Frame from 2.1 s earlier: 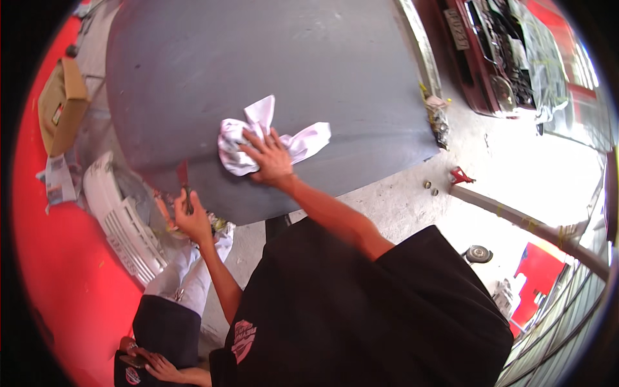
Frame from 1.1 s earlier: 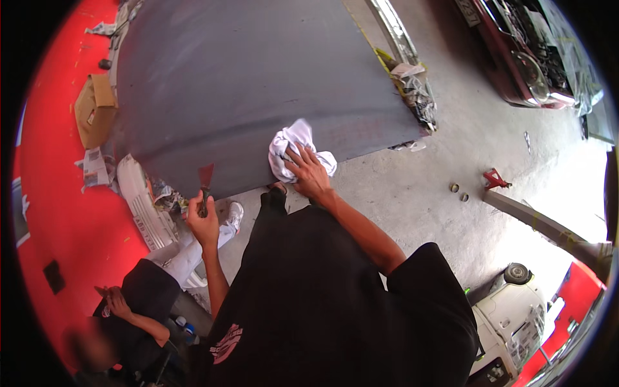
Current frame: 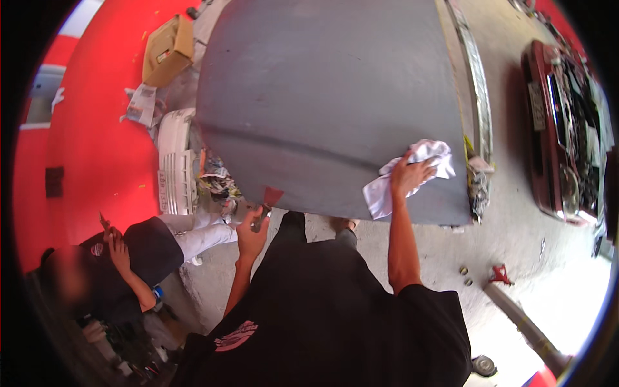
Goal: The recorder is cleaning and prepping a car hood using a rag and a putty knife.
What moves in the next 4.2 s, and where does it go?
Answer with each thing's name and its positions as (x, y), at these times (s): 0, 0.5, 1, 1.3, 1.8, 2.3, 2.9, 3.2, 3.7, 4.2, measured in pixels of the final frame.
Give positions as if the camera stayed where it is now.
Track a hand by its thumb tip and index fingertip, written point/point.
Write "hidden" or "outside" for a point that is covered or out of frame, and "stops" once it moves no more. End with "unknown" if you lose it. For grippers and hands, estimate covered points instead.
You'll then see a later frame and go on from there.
white rag: (411, 172) (223, 116) (225, 134) (354, 149) (320, 151) (443, 212) (457, 204) (397, 184) (265, 139) (283, 178)
putty knife: (265, 208) (213, 220) (206, 219) (233, 195) (296, 202) (314, 205) (302, 215) (273, 242) (235, 251) (235, 250)
left hand: (266, 220)/(261, 211) (218, 230)/(212, 224) (208, 229)/(204, 223) (233, 206)/(228, 197) (291, 216)/(288, 205) (311, 217)/(307, 205) (300, 229)/(296, 217) (275, 253)/(269, 246) (238, 262)/(234, 256) (238, 258)/(232, 252)
right hand: (413, 152)/(436, 159) (215, 135)/(217, 118) (217, 149)/(215, 130) (344, 155)/(363, 132) (307, 173)/(310, 146) (436, 210)/(456, 214) (436, 197)/(449, 193) (370, 187)/(391, 170) (247, 166)/(240, 145) (282, 215)/(264, 208)

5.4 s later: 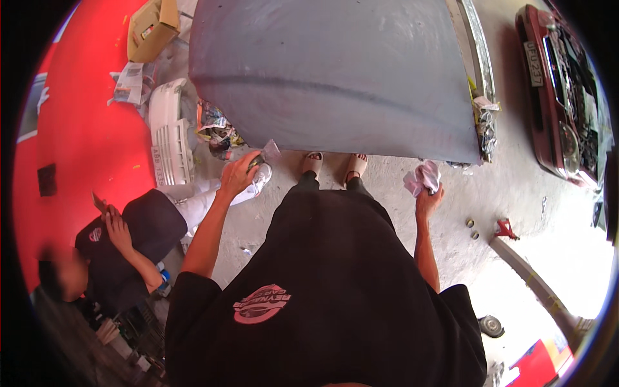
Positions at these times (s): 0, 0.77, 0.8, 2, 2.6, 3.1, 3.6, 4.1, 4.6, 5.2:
white rag: (424, 179) (366, 249) (365, 250) (380, 251) (387, 247) (397, 244) (400, 243) stops
putty knife: (263, 157) (300, 152) (300, 152) (340, 150) (332, 150) (361, 153) (380, 151) (380, 154) (386, 151) (417, 152)
left hand: (256, 167)/(257, 151) (286, 160)/(293, 150) (290, 160)/(297, 151) (327, 158)/(334, 146) (324, 157)/(330, 145) (350, 160)/(357, 148) (369, 157)/(376, 147) (370, 160)/(377, 149) (379, 158)/(386, 147) (405, 159)/(412, 148)
right hand: (425, 187)/(433, 180) (367, 255)/(370, 255) (365, 255)/(368, 255) (383, 254)/(384, 254) (392, 249)/(391, 248) (405, 247)/(404, 247) (406, 246)/(407, 246) (406, 248)/(405, 247) (408, 249)/(407, 247) (410, 249)/(410, 246)

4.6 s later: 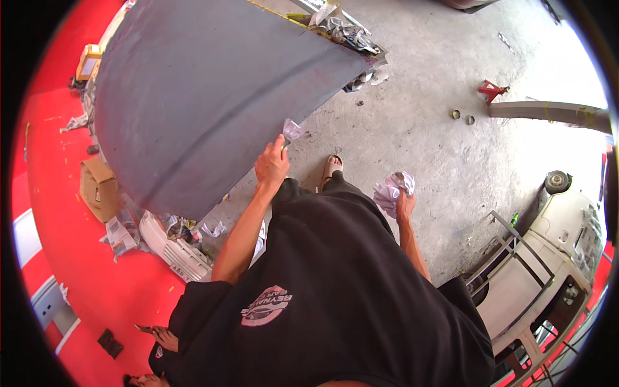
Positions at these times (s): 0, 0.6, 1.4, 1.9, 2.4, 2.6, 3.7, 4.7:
white rag: (395, 191) (396, 190) (400, 200) (392, 209) (397, 216) (395, 209) (270, 162) (232, 229)
putty knife: (288, 136) (314, 111) (328, 101) (342, 86) (354, 80) (382, 96) (274, 265) (266, 269)
left hand: (288, 147)/(284, 134) (309, 126)/(306, 113) (324, 113)/(320, 104) (337, 95)/(335, 86) (351, 88)/(348, 79) (376, 106)/(377, 95) (279, 267)/(274, 266) (270, 272)/(268, 271)
right hand: (401, 190)/(402, 188) (403, 188)/(404, 185) (408, 198)/(408, 197) (400, 208)/(402, 208) (405, 216)/(406, 215) (403, 206)/(404, 206) (261, 157)/(276, 155) (223, 215)/(230, 208)

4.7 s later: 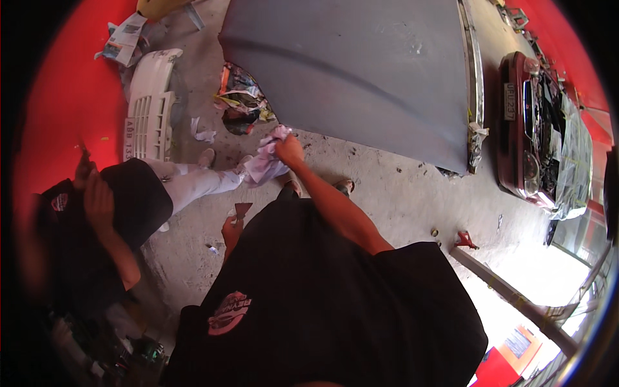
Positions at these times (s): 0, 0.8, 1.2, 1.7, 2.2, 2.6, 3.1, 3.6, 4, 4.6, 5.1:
white rag: (267, 157) (335, 117) (416, 145) (373, 96) (395, 98) (399, 99) (396, 100) (396, 102) (396, 101) (397, 103) (399, 106)
putty knife: (239, 215) (246, 191) (255, 186) (286, 135) (288, 92) (294, 67) (286, 72) (302, 76) (292, 69) (221, 40) (211, 51)
left hand: (241, 220)/(237, 218) (246, 198)/(243, 194) (257, 193)/(251, 190) (290, 147)/(278, 134) (292, 101)/(283, 94) (299, 77)/(295, 72) (294, 80)/(288, 77) (306, 81)/(302, 79) (297, 75)/(291, 74) (225, 43)/(220, 46) (212, 58)/(211, 63)
right hand: (279, 140)/(285, 140) (347, 113)/(352, 108) (426, 133)/(435, 140) (366, 91)/(374, 75) (401, 83)/(413, 88) (404, 83)/(418, 88) (399, 86)/(412, 91) (399, 87)/(412, 92) (401, 88)/(414, 92) (402, 88)/(415, 92) (406, 90)/(422, 94)

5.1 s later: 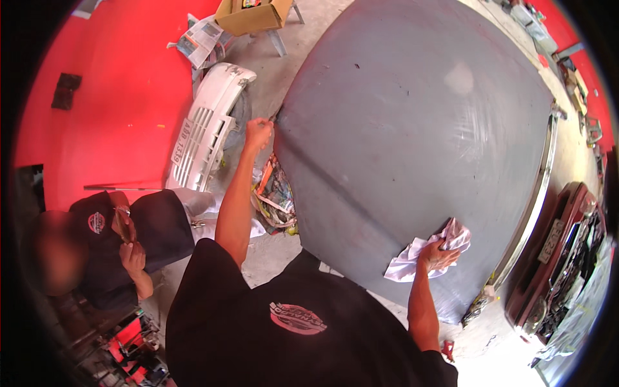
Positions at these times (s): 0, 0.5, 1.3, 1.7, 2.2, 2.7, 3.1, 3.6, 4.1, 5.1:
white rag: (429, 252) (420, 245) (328, 102) (326, 97) (359, 105) (364, 146) (472, 234) (464, 236) stops
putty knife: (275, 117) (250, 117) (239, 212) (249, 206) (249, 207) (274, 177) (317, 200) (365, 124) (365, 132) (367, 153)
left hand: (273, 126)/(272, 129) (252, 124)/(248, 122) (242, 220)/(239, 215) (250, 217)/(247, 210) (250, 219)/(246, 211) (270, 189)/(268, 179) (315, 215)/(311, 197) (360, 134)/(360, 129) (360, 141)/(361, 138) (362, 160)/(361, 158)
right hand: (444, 239)/(458, 248) (416, 235)/(432, 232) (305, 100)/(306, 90) (311, 103)/(306, 88) (344, 111)/(344, 83) (339, 152)/(337, 127) (468, 214)/(487, 221) (460, 215)/(477, 220) stops

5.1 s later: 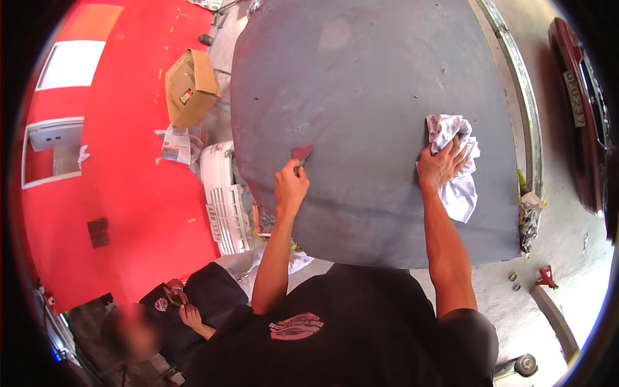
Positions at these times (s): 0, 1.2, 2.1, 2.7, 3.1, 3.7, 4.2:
putty knife: (300, 159) (287, 148) (273, 141) (278, 144) (281, 147) (271, 136) (286, 159)
left hand: (299, 166)/(298, 165) (287, 159)/(283, 156) (279, 151)/(276, 151) (278, 155)/(276, 155) (281, 156)/(278, 155) (271, 145)/(268, 146) (286, 169)/(283, 167)

